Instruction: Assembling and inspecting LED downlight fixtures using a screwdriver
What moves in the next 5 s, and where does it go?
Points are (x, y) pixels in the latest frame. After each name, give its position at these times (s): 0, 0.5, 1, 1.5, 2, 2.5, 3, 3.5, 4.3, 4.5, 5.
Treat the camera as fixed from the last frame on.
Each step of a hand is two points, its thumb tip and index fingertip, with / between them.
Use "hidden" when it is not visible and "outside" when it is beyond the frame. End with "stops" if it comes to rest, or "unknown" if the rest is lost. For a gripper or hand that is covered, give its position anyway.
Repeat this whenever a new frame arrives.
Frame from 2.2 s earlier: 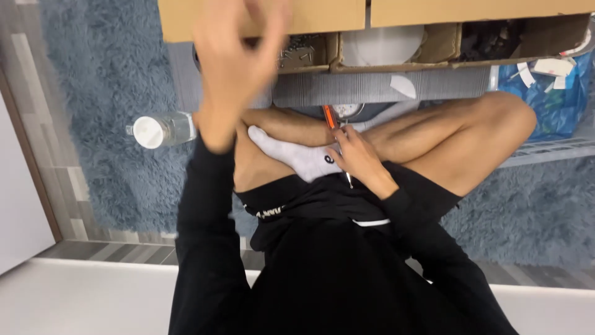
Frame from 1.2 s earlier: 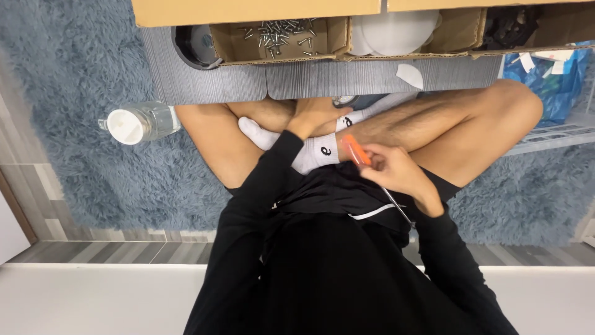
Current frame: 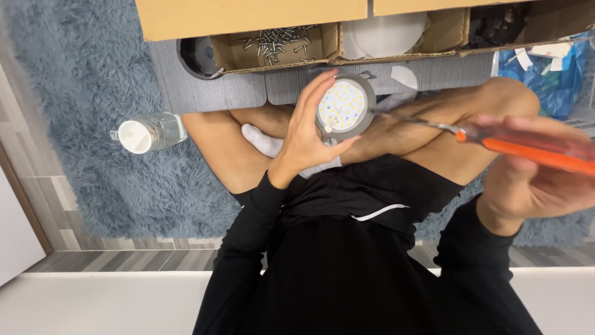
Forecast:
orange-handled screwdriver: (516, 146) (481, 101) (470, 100) (450, 106) (445, 90) (462, 107) (464, 110) (442, 126) (437, 139) (431, 142) (421, 141)
right hand: (522, 156)/(557, 133) (486, 112)/(564, 97) (473, 112)/(543, 99) (459, 123)/(516, 109) (418, 103)/(495, 65) (467, 110)/(542, 92) (468, 116)/(535, 98) (474, 132)/(456, 113) (494, 140)/(429, 129) (488, 144)/(426, 130) (435, 149)/(424, 129)

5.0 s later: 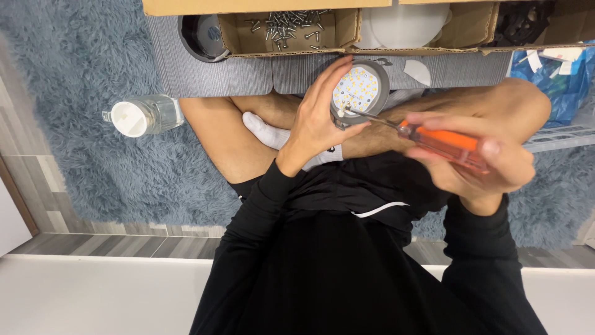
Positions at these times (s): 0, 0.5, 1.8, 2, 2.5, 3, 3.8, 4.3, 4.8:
orange-handled screwdriver: (440, 141) (472, 110) (432, 122) (429, 109) (504, 122) (365, 154) (334, 173) stops
gray LED downlight housing: (359, 90) (360, 91) (359, 91) (357, 89) (349, 115) outside outside stops
left hand: (372, 120)/(349, 66) (370, 122)/(350, 64) (372, 120)/(348, 65) (372, 120)/(347, 64) (359, 154)/(338, 77) (218, 48)/outside outside (355, 166)/(365, 152) (369, 183)/(377, 170)
right hand: (450, 150)/(440, 129) (450, 113)/(551, 114) (410, 123)/(489, 123) (426, 102)/(409, 118) (481, 135)/(539, 74) (363, 161)/(358, 141) (402, 160)/(396, 137) unknown

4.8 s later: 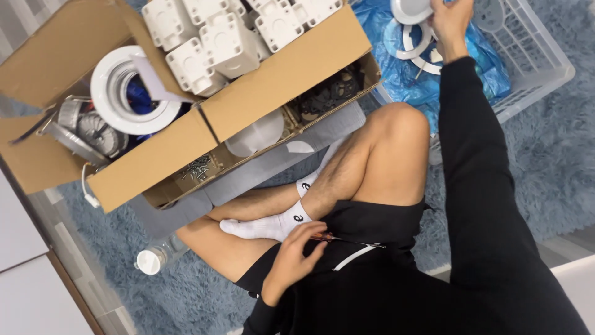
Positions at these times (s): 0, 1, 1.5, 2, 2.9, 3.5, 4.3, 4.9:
gray LED downlight housing with white driver: hidden (322, 252) (259, 255) (277, 230) (292, 215) (291, 198) (286, 205) (281, 211)
white downlight trim ring: hidden (307, 271) (240, 265) (267, 244) (247, 233) (239, 223) (268, 222) (257, 222)
frosted diffuser disc: hidden hidden hidden (265, 244) (255, 228) (241, 221) (273, 213) (292, 168)
left hand: (326, 243)/(327, 229) (297, 334)/(248, 238) (280, 308)/(216, 241) (299, 286)/(249, 235) (245, 247)/(242, 197) (222, 236)/(221, 209) (268, 226)/(267, 202) (260, 240)/(257, 209)

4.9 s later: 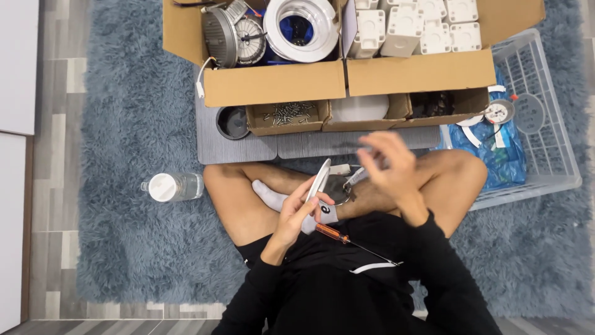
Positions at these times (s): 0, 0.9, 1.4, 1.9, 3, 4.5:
orange-handled screwdriver: (333, 234) (333, 234) (333, 234) (333, 234) (336, 235) (479, 236)
gray LED downlight housing with white driver: (337, 188) (337, 188) (337, 188) (337, 188) (337, 188) (334, 201)
white downlight trim ring: (318, 185) (342, 169) (343, 190) (341, 194) hidden hidden
frosted diffuser disc: (371, 153) (360, 110) stops
left hand: (317, 200)/(320, 175) (317, 205)/(300, 159) (313, 191)/(323, 189) (318, 193)/(319, 188) (298, 98)/(290, 99) (309, 189)/(350, 185)
right hand: (360, 150)/(361, 142) (365, 182)/(365, 158) (364, 177)/(368, 170) (361, 183)/(366, 173) (350, 247)/(348, 241) (498, 250)/(539, 252)

